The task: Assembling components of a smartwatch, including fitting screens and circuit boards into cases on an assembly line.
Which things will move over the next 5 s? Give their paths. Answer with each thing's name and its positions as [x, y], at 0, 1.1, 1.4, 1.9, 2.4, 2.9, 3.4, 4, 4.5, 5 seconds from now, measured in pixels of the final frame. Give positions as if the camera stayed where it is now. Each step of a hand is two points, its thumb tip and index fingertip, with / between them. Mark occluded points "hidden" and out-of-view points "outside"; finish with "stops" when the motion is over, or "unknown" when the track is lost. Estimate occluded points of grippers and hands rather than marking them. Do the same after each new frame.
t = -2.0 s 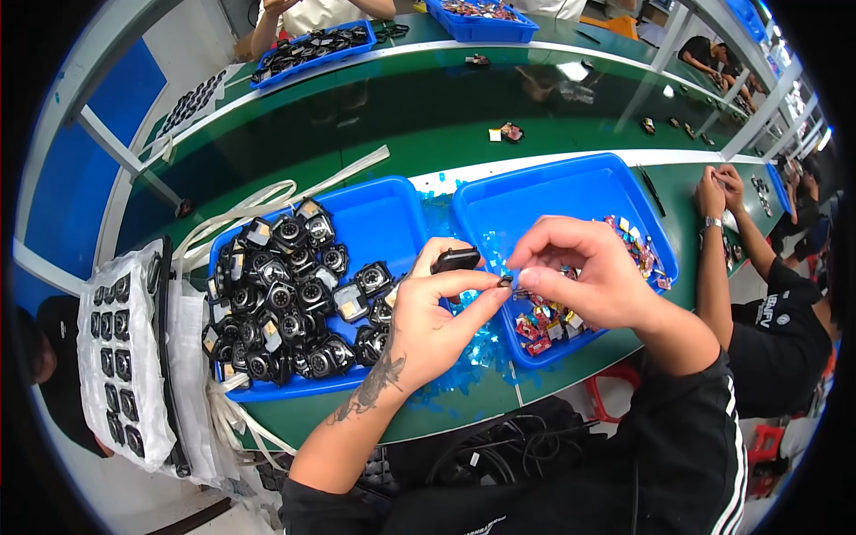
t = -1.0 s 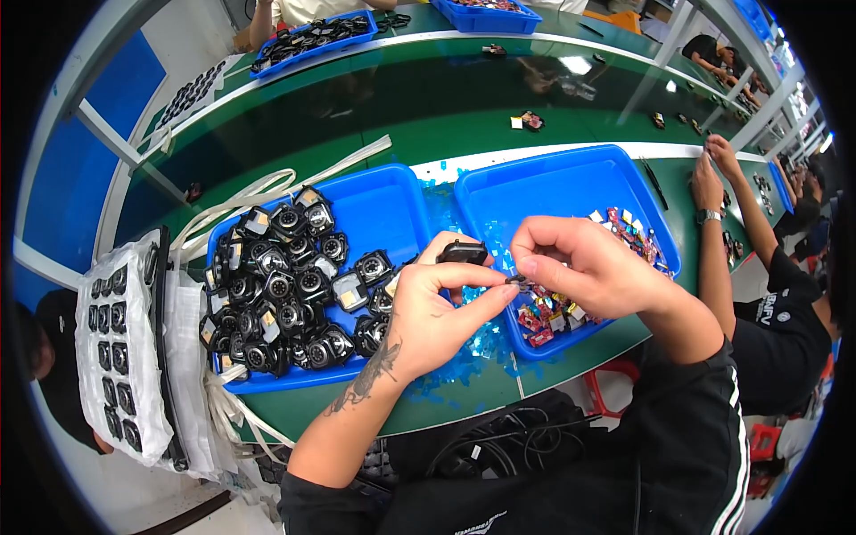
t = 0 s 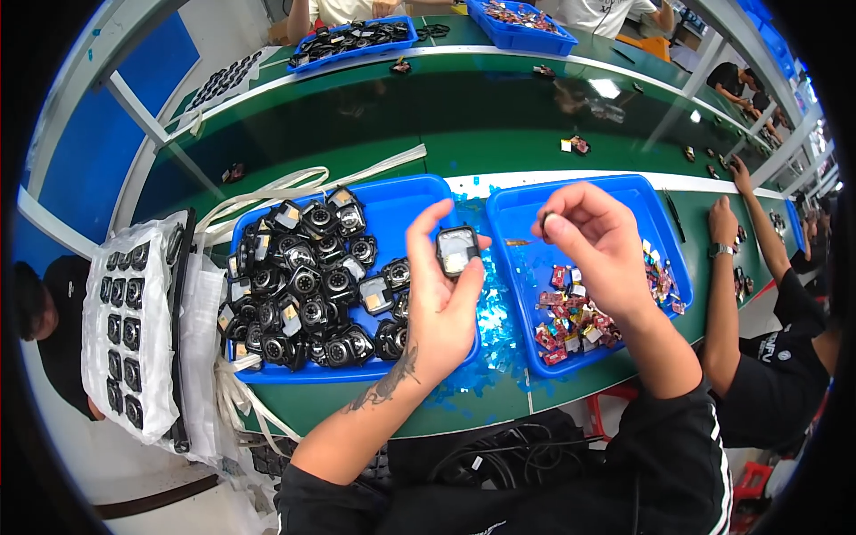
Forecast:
black smartwatch case: [457, 250] [529, 251] [528, 250] [535, 254] [554, 269] [540, 247] [541, 277] [541, 268] [518, 260] [521, 150]
red circuit board with speaker and battery: [551, 227] [545, 283] [529, 285] [537, 291] [548, 300] [545, 278] [558, 296] [549, 279] [520, 268] [518, 147]
left hand: [487, 261]/[468, 214] [496, 269]/[500, 235] [507, 281]/[506, 238] [510, 286]/[509, 243] [506, 295]/[512, 253] [494, 264]/[479, 213] [516, 299]/[527, 275] [522, 298]/[530, 260] [512, 284]/[471, 220] [557, 361]/[566, 347]
right hand: [543, 230]/[536, 223] [537, 278]/[538, 261] [528, 271]/[531, 261] [531, 279]/[536, 274] [538, 284]/[563, 280] [538, 282]/[541, 262] [558, 283]/[555, 281] [543, 285]/[556, 258] [532, 268]/[538, 227] [518, 147]/[532, 125]

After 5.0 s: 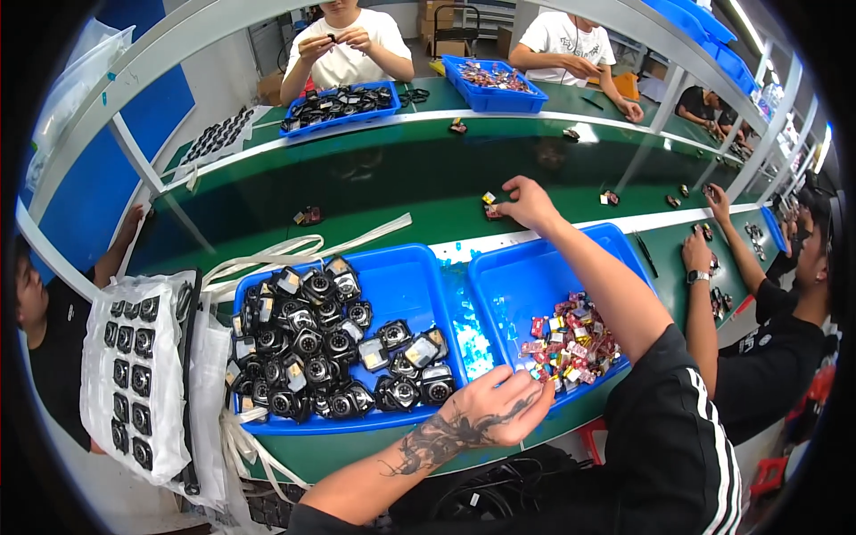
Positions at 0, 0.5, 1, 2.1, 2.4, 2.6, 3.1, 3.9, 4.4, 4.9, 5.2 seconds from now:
black smartwatch case: [495, 211] [524, 220] stops
red circuit board with speaker and battery: [492, 209] [523, 218] stops
black smartwatch case: hidden hidden [433, 306] [464, 331] [458, 330] [467, 338] [476, 311] [489, 307] [492, 312] [483, 303] [494, 314]
red circuit board with speaker and battery: hidden hidden hidden [509, 329] [491, 315] [501, 326] [501, 338] [495, 347] [494, 342] [495, 335] [510, 341]
left hand: [540, 397]/[546, 384] [508, 388]/[511, 375] [437, 301]/[445, 285] [502, 345]/[497, 338] [492, 329]/[492, 329] [498, 336]/[501, 332] [473, 331]/[460, 270] [489, 333]/[483, 285] [486, 338]/[486, 290] [471, 323]/[451, 270] [493, 344]/[509, 317]
right hand: [493, 207]/[505, 184] [381, 318]/[383, 305] [531, 311]/[542, 300] [511, 334]/[522, 326] [496, 290]/[486, 265] [506, 315]/[493, 308] [504, 323]/[496, 307] [500, 320]/[503, 316] [500, 326]/[514, 324] [511, 339]/[514, 319] [520, 332]/[516, 328]

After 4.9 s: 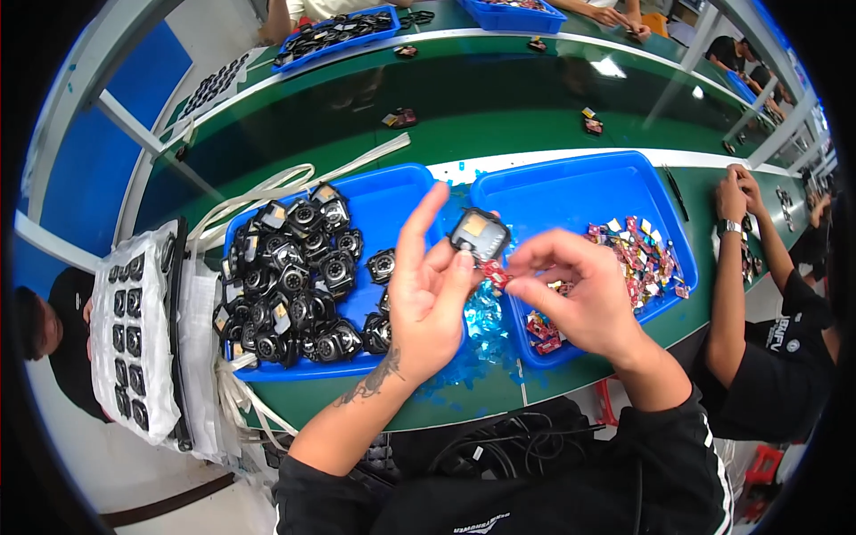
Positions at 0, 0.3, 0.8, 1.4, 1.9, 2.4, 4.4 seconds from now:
black smartwatch case: [479, 234] [491, 249] [503, 263] [498, 263] [523, 119] [582, 124] [582, 124]
red circuit board with speaker and battery: [494, 274] [511, 283] [517, 286] [500, 283] [517, 115] [579, 122] [579, 122]
left hand: [465, 258]/[442, 195] [491, 284]/[509, 252] [506, 295]/[516, 272] [507, 294]/[508, 237] [520, 308]/[527, 269] [426, 506]/[405, 506] [449, 259]/[439, 220]
right hand: [512, 280]/[517, 255] [523, 272]/[519, 266] [524, 278]/[526, 248] [521, 272]/[530, 237] [526, 130]/[540, 112] [546, 116]/[558, 95] [597, 218]/[595, 212]

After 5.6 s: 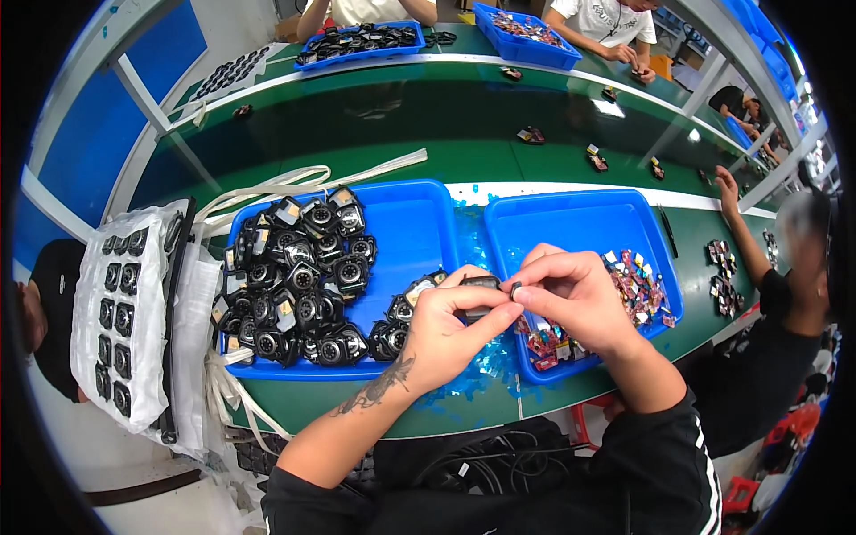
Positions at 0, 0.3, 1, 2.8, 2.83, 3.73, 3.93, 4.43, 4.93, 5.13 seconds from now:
black smartwatch case: [479, 292] [480, 294] [464, 288] [508, 280] [509, 281] [517, 293] [503, 275] [510, 301] [512, 288] [511, 289]
red circuit board with speaker and battery: [522, 318] [520, 322] [505, 312] hidden hidden [515, 324] [513, 310] [526, 323] [519, 307] [518, 307]
left hand: [512, 316]/[515, 298] [513, 317]/[512, 312] [494, 287]/[505, 296] [501, 312]/[500, 267] [501, 312]/[500, 267] [498, 319]/[498, 276] [489, 299]/[479, 262] [508, 323]/[521, 301] [508, 319]/[517, 281] [506, 317]/[517, 280]
right hand: [519, 297]/[511, 283] [524, 290]/[527, 283] [521, 280]/[506, 264] [516, 297]/[519, 289] [516, 298]/[519, 291] [519, 300]/[548, 288] [530, 322]/[542, 297] [543, 319]/[542, 308] [528, 317]/[546, 284] [525, 317]/[549, 279]

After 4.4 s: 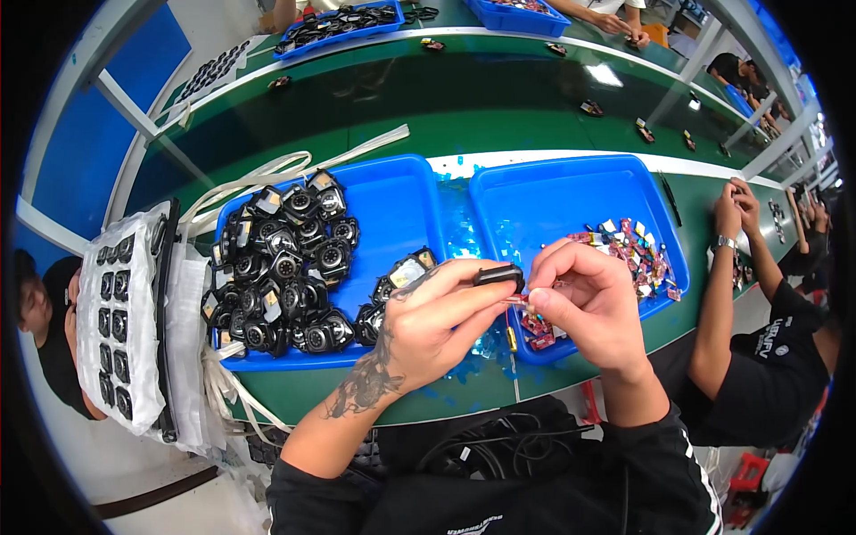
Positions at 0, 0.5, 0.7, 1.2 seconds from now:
red circuit board with speaker and battery: [516, 301] [509, 283] stops
left hand: [496, 301]/[509, 277] [497, 296]/[506, 255] [496, 295]/[506, 254] [496, 288]/[484, 223]
right hand: [534, 295]/[533, 283] [519, 294]/[537, 257] [517, 293]/[541, 251] [507, 284]/[519, 236]

